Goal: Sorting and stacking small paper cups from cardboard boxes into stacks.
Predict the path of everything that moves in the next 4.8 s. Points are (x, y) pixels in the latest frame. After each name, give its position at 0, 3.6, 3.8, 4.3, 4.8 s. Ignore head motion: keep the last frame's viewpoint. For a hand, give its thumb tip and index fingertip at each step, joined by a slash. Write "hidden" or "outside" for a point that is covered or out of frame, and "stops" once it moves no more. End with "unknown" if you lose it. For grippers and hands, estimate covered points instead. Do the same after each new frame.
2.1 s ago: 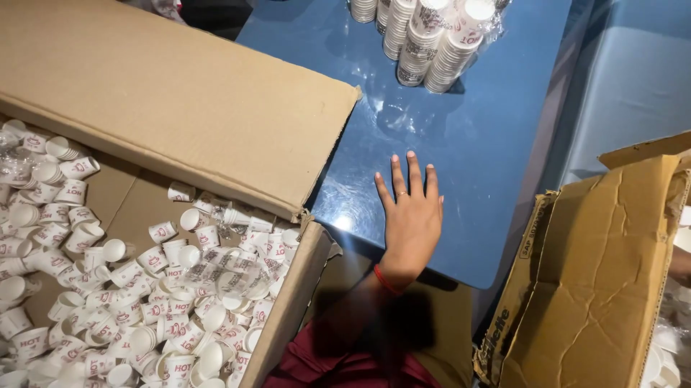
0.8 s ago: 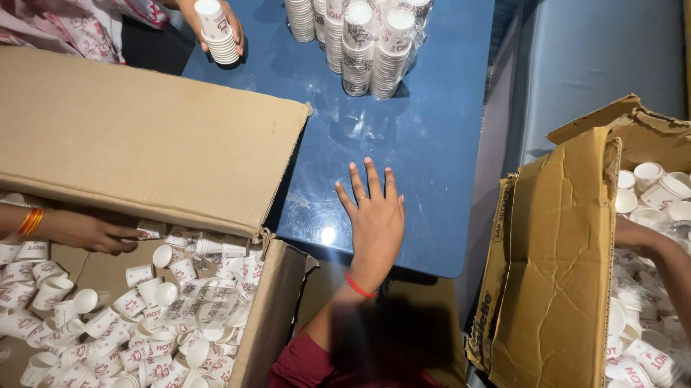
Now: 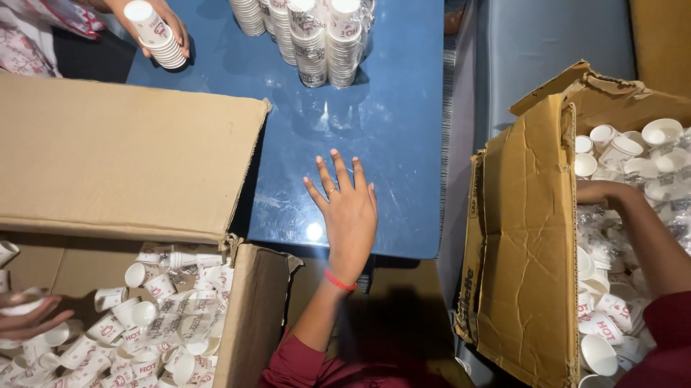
short stack of white paper cups: hidden (532, 29) (371, 77) (323, 146) (321, 140)
white paper cup with red HOT print: hidden (489, 69) (354, 122) (314, 173) (310, 164)
left hand: (368, 184)/(351, 158) (377, 168)/(363, 141) (328, 159)/(326, 126) (312, 152)/(300, 136) (307, 150)/(295, 131)
right hand: (553, 203)/(552, 180) (535, 53)/(534, 36) (376, 89)/(369, 74) (327, 158)/(328, 143) (325, 157)/(323, 142)

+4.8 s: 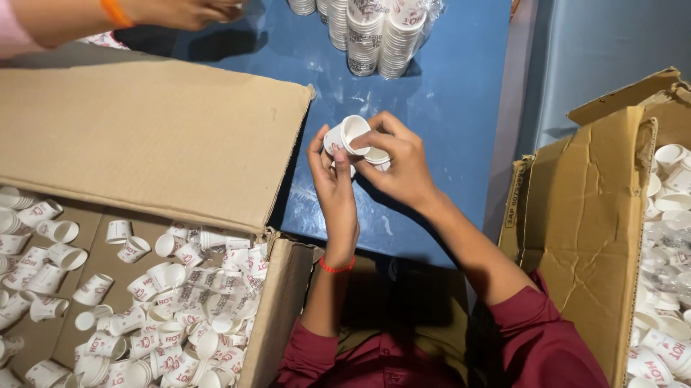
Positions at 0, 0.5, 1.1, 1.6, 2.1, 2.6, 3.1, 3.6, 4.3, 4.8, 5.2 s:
short stack of white paper cups: (354, 140) (359, 136) (351, 136) (368, 135) (375, 195) (405, 189) (387, 198) (406, 203) (382, 192) (391, 199) (380, 203)
white paper cup with red HOT print: (341, 166) (324, 157) (325, 167) (326, 177) stops
nested white paper cups with red print: hidden hidden (347, 120) (353, 134) stops
white paper cup with red print: hidden hidden hidden hidden hidden hidden hidden (422, 172) (420, 194) (411, 193) (411, 193)
left hand: (339, 150)/(326, 128) (330, 160)/(320, 136) (348, 167)/(309, 134) (361, 187)/(320, 167) (373, 202)/(363, 171) (415, 206)/(395, 171) (408, 196)/(389, 169) (429, 205)/(410, 180) (407, 190)/(387, 164) (416, 202)/(393, 167) (411, 203)/(387, 169)
right hand: (356, 159)/(356, 144) (358, 150)/(361, 136) (358, 155)/(357, 142) (373, 151)/(376, 142) (382, 208)/(386, 196) (423, 179)/(434, 150) (388, 193)/(389, 199) (434, 167)/(433, 170) (408, 199)/(416, 194) (418, 206)/(423, 194) (450, 195)/(452, 189)

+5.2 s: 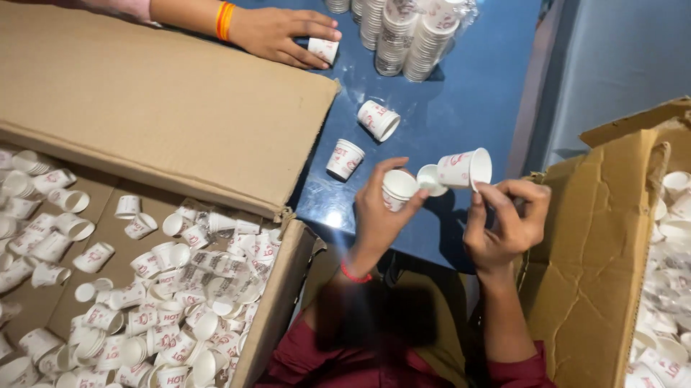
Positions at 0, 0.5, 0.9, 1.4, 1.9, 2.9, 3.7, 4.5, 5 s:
short stack of white paper cups: (397, 191) (394, 190) (421, 209) (375, 189) (380, 194) (426, 173) stops
nested white paper cups with red print: (378, 120) (378, 120) (378, 120) (378, 120) (378, 120) (378, 120) (378, 120) (372, 115) (395, 190)
left hand: (426, 195)/(406, 159) (422, 189)/(397, 166) (426, 212)/(431, 185) (405, 182)/(380, 162) (369, 180)/(387, 169) (361, 173)/(387, 175) (367, 168)/(385, 172) (386, 145)/(390, 116) (394, 193)/(394, 170)
right hand: (465, 190)/(469, 183) (449, 198)/(442, 185) (415, 225)/(419, 215) (470, 186)/(472, 180) (431, 200)/(433, 187) (427, 196)/(425, 180) (468, 196)/(496, 172) (441, 193)/(436, 183) (419, 211)/(414, 195)

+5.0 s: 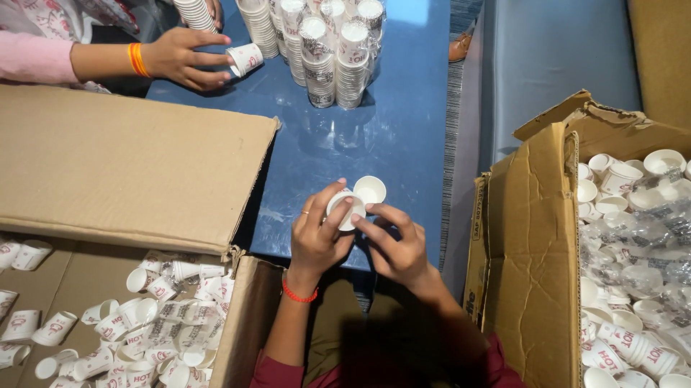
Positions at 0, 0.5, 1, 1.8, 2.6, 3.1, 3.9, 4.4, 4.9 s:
nested white paper cups with red print: (344, 210) (385, 194) (366, 209) (339, 190) (325, 204) (330, 203) (350, 220) (351, 218) (341, 216)
left hand: (348, 212)/(340, 192) (357, 211)/(343, 182) (346, 211)/(350, 187) (341, 205)/(326, 176) (353, 201)/(327, 175) (348, 196)/(331, 172) (358, 215)/(352, 187) (362, 217)/(353, 187) (363, 212)/(345, 182)
right hand: (374, 226)/(364, 213) (392, 209)/(394, 202) (368, 226)/(367, 215) (372, 202)/(376, 200) (386, 213)/(385, 205) (381, 209)/(369, 196) (353, 237)/(348, 228) (368, 229)/(364, 223) (383, 208)/(374, 195)

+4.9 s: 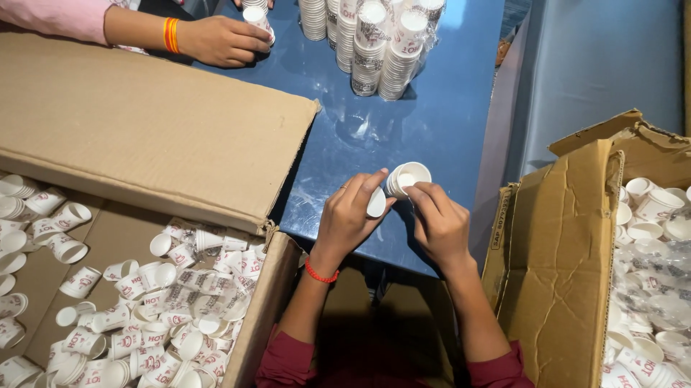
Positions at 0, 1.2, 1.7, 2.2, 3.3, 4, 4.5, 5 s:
short stack of white paper cups: (408, 181) (409, 184) (405, 185) (408, 184) (405, 185) (407, 180) (409, 166) (411, 168)
left hand: (396, 201)/(385, 168) (402, 210)/(402, 158) (407, 210)/(401, 159) (409, 207)/(403, 157) (407, 210)/(400, 158) (407, 204)/(403, 151) (418, 196)/(412, 147) (413, 200)/(411, 149)

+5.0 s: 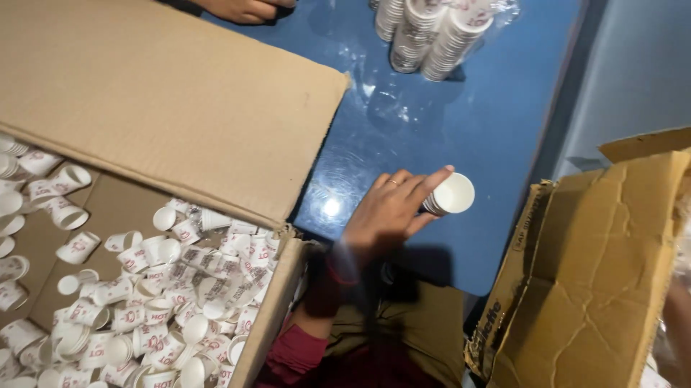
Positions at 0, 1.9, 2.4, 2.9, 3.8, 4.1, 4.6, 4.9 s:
stack of about six white paper cups: hidden hidden hidden hidden (337, 155) (331, 155) (344, 159) (349, 163)
single white paper cup: hidden hidden hidden hidden (375, 180) (355, 212) (511, 190) (456, 195)
left hand: (442, 220)/(449, 166) (446, 238)/(448, 173) (447, 253)/(443, 181) (425, 228)/(410, 165) (325, 170)/(340, 141) (308, 167)/(346, 169) (319, 169)/(351, 160) (322, 171)/(353, 160)

